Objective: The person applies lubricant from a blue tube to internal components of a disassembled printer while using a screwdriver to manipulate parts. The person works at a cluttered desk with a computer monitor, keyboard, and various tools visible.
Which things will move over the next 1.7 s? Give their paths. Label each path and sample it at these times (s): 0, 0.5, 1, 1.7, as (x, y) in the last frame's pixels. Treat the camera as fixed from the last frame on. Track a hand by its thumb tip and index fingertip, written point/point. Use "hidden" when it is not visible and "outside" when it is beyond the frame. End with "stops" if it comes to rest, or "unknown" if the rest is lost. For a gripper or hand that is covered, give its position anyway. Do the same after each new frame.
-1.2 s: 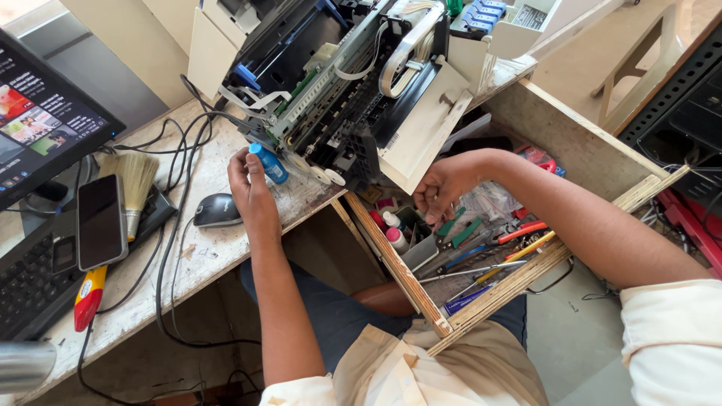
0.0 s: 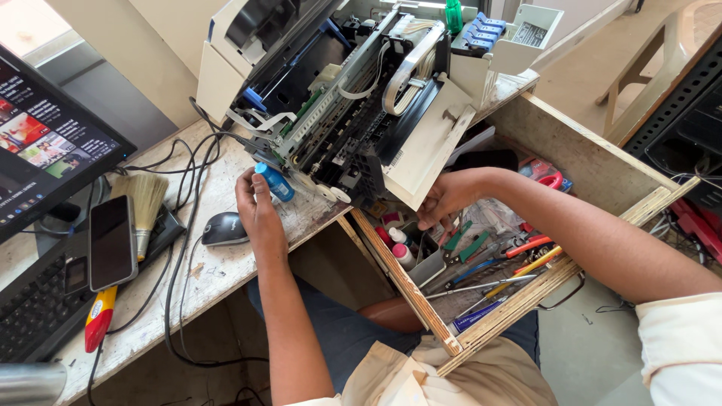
right hand: (424, 228)/(430, 225) (429, 233)/(427, 224) (438, 234)/(427, 222) (451, 225)/(453, 212)

